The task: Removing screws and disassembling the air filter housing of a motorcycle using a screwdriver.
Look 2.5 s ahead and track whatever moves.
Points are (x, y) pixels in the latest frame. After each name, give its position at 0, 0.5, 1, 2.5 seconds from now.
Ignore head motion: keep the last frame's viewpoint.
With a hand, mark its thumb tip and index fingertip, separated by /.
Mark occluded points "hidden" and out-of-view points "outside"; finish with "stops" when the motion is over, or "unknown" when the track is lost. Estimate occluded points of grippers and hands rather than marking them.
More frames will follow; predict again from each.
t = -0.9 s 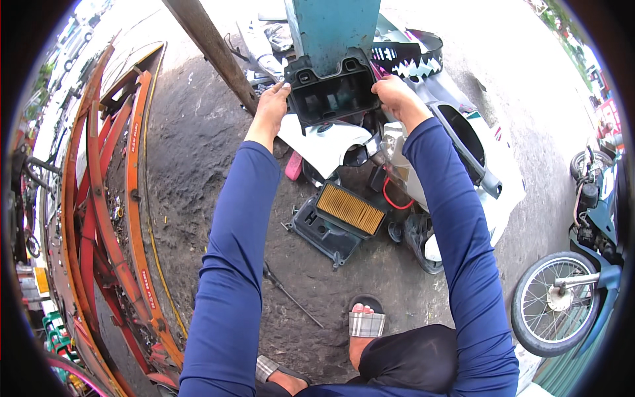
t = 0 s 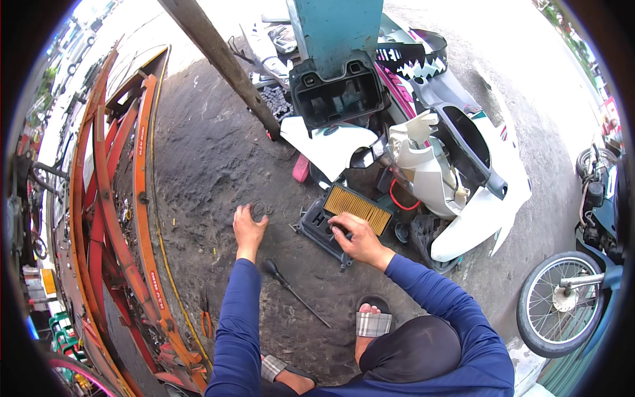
long black-handled screwdriver: (294, 292) (294, 292) (282, 316) (173, 368)
left hand: (267, 214)/(252, 201) (299, 147)/(294, 140) (277, 299)/(277, 294) (227, 329)/(219, 322)
right hand: (336, 230)/(333, 223) (336, 235)/(334, 228) (314, 266)/(312, 257) (350, 165)/(332, 148)

